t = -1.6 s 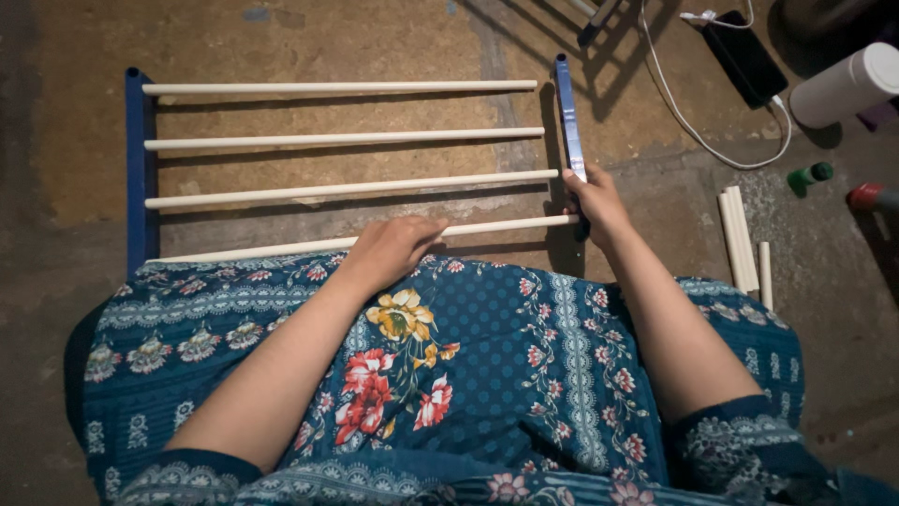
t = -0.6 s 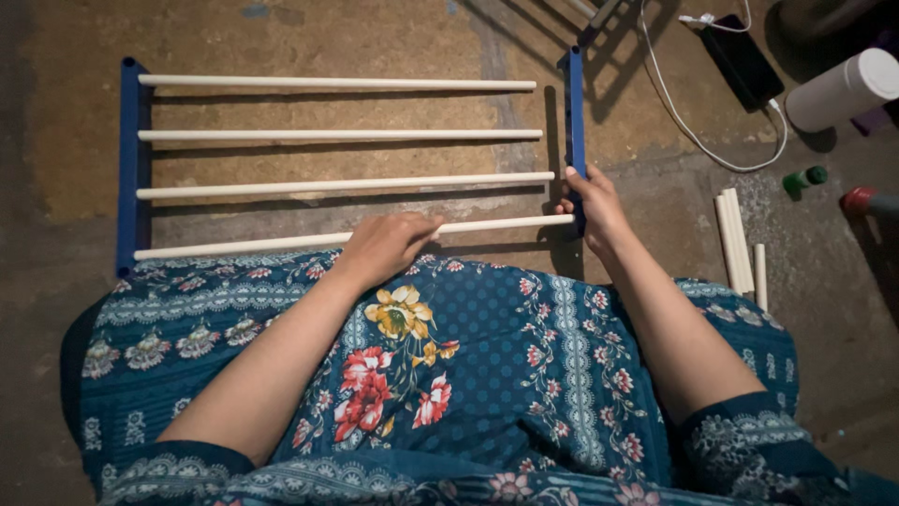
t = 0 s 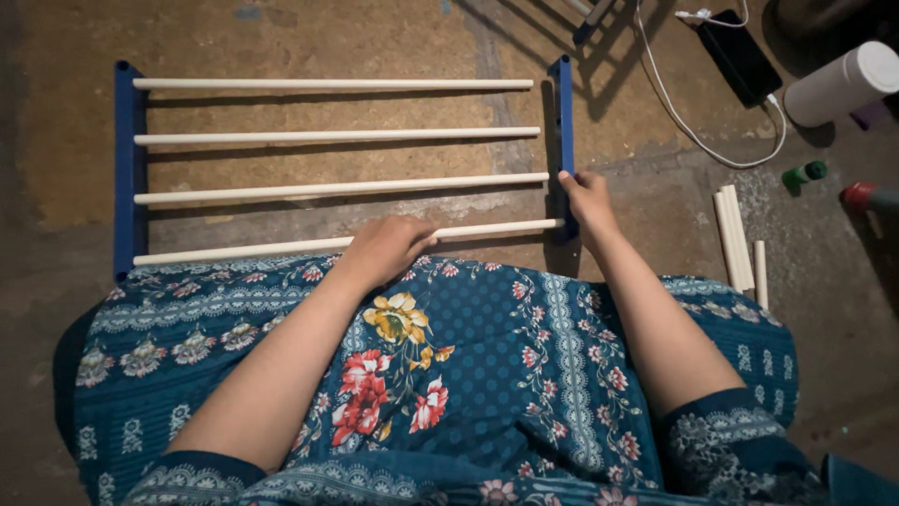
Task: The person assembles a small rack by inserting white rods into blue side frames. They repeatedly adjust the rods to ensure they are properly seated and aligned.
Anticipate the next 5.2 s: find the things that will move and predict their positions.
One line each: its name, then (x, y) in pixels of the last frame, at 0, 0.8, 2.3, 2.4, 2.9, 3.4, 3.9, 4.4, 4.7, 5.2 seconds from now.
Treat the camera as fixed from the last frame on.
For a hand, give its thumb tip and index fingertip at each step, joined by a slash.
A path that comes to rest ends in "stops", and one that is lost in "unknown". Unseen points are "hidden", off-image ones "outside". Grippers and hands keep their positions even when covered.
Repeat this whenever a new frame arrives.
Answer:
blue side frame: (129, 170) (131, 173) (139, 173) (138, 173) (132, 170) (129, 169) (125, 164) (127, 164) (126, 158) (122, 152)
left hand: (434, 240)/(435, 231) (433, 238)/(431, 230) (374, 192)/(380, 177) stops
right hand: (561, 172)/(555, 180) (558, 178)/(552, 178) (557, 168)/(550, 168) (557, 167)/(548, 168) (551, 179)/(550, 170) (539, 183)/(553, 167) (542, 183)/(553, 166) (540, 185)/(555, 165) (540, 187)/(553, 166) (546, 182)/(559, 169)

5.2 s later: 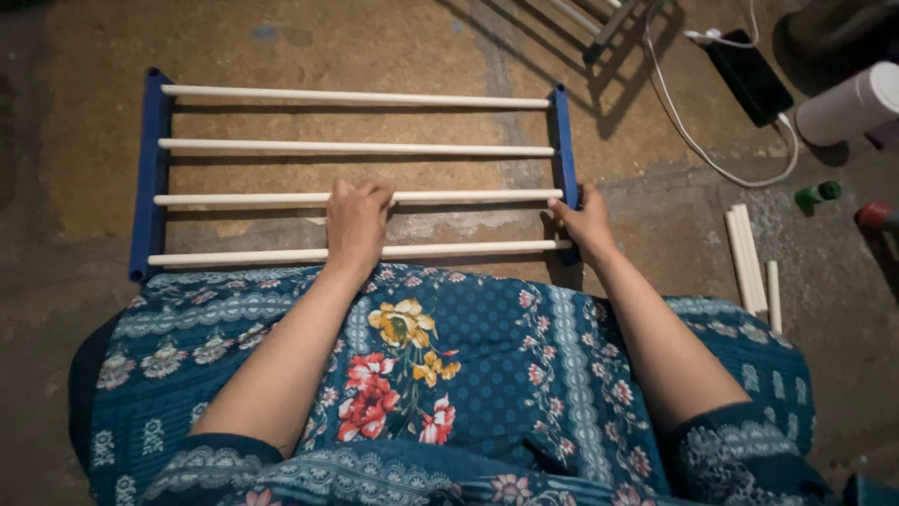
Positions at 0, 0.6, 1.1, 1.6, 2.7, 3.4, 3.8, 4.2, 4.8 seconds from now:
blue side frame: (566, 171) (568, 179) (568, 182) (561, 179) (568, 188) (575, 187) stops
blue side frame: (150, 174) (161, 189) (169, 177) (155, 184) (157, 184) (163, 185) stops
long white rod: (360, 253) (386, 260) (388, 260) (353, 266) (376, 268) stops
long white rod: (360, 197) (381, 211) (383, 206) (357, 212) (365, 211) (374, 208) stops
long white rod: (357, 148) (376, 161) (378, 155) (356, 161) (370, 165) stops
long white rod: (355, 97) (373, 110) (377, 105) (356, 110) (370, 115) stops
left hand: (387, 207)/(395, 195) (155, 148)/(127, 129) (176, 183)/(188, 193) (155, 198)/(167, 206) (154, 200)/(165, 207) (159, 199)/(171, 207) stops
right hand: (552, 202)/(566, 190) (487, 218)/(479, 199) (423, 212)/(420, 202) (409, 213)/(409, 230) (389, 218)/(386, 209) stops

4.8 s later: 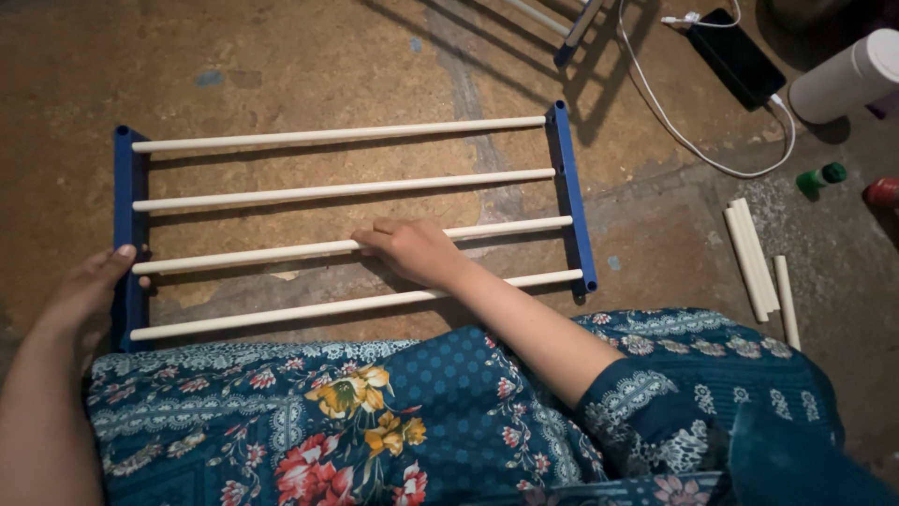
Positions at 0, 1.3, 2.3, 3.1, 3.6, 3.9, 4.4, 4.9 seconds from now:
blue side frame: (131, 235) (131, 238) (118, 237) (122, 264) (155, 247) (155, 243) stops
left hand: (130, 250)/(145, 255) (130, 252)/(145, 256) (122, 251)/(138, 257) (292, 211)/(284, 191) (403, 247)/(404, 229) stops
right hand: (365, 256)/(356, 238) (368, 257)/(356, 240) (368, 253)/(377, 234) (599, 208)/(604, 188) (591, 214)/(590, 194) (594, 213)/(591, 202) stops

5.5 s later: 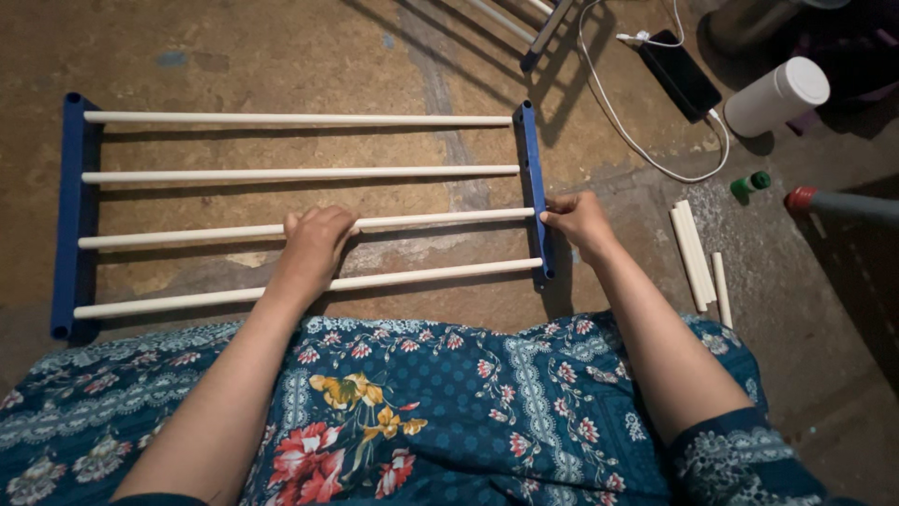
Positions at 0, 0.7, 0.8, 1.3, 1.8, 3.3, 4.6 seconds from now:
blue side frame: (534, 190) (538, 189) (538, 188) (538, 189) (535, 188) (538, 189) (528, 219)
blue side frame: (77, 215) (83, 218) (80, 219) (82, 218) (79, 217) (75, 216) (60, 227)
long white rod: (312, 228) (317, 226) (315, 227) (317, 228) (314, 228) (317, 228) (325, 245)
left hand: (352, 230)/(358, 221) (359, 232)/(361, 222) (359, 231)/(361, 222) (358, 232)/(361, 221) (355, 232)/(360, 221) (364, 232)/(362, 220) (368, 239)/(361, 242)
right hand: (543, 218)/(542, 208) (544, 198)/(533, 202) (543, 198)/(535, 200) (542, 199)/(535, 202) (540, 201)/(540, 203) (539, 202)/(544, 200) (518, 212)/(529, 205)

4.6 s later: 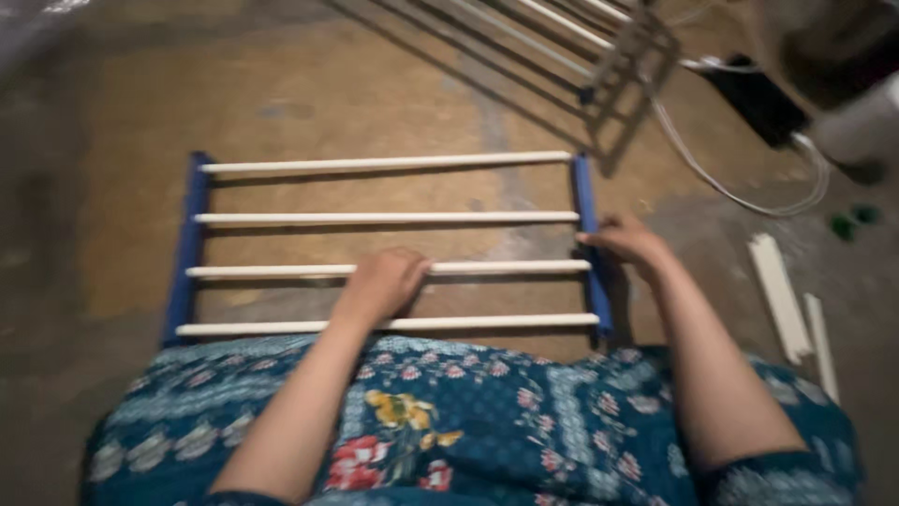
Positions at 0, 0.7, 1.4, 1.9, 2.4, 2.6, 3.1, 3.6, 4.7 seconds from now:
blue side frame: (591, 247) (606, 257) (599, 263) (599, 262) (601, 265) (601, 265) (603, 264) (602, 263) (594, 267)
long white rod: (388, 268) (393, 282) (385, 292) stops
long white rod: (388, 218) (388, 218) (379, 228) (379, 229) (386, 230) (387, 231) (383, 233) stops
left hand: (427, 264)/(421, 267) (444, 266)/(437, 267) (411, 243)/(413, 227) (409, 243)/(414, 228) (413, 243)/(417, 230) (412, 244)/(418, 231) (412, 243)/(420, 232) (415, 245)/(418, 238) (423, 244)/(421, 232)
right hand: (580, 240)/(593, 233) (589, 234)/(602, 211) (591, 241)/(594, 219) (599, 229)/(593, 219) (600, 230)/(597, 220) (599, 231)/(595, 220) (599, 232)/(597, 223) (599, 234)/(596, 222) (594, 220)/(594, 221)

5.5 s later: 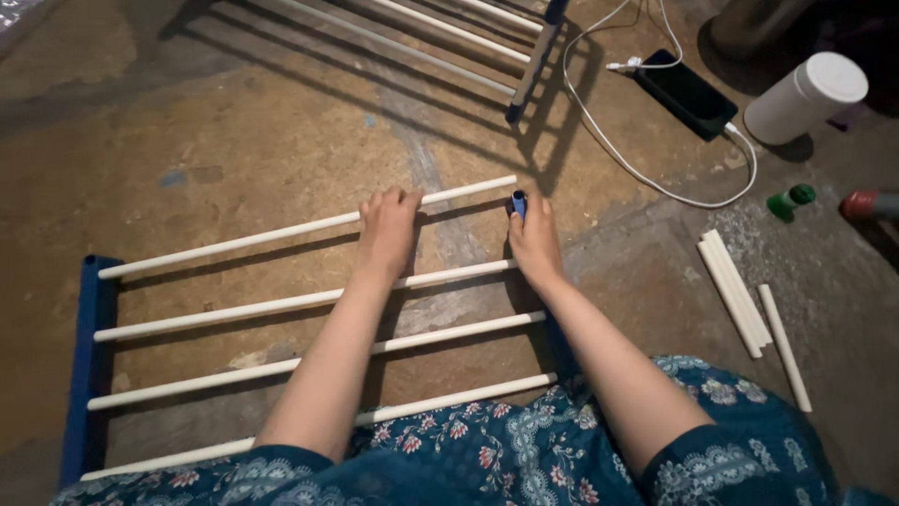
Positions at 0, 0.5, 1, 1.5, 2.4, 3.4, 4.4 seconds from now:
blue side frame: (88, 368) (88, 366) (84, 373) (70, 372) (73, 382) (70, 380) (64, 383)
long white rod: (313, 226) (317, 240) (337, 240) (306, 245) (300, 250) (298, 250) (302, 258)
left hand: (417, 217)/(422, 198) (414, 237)/(427, 217) (415, 241)/(424, 223) (402, 240)/(411, 224) (399, 245)/(411, 230) (403, 241)/(413, 227) (412, 244)/(410, 222)

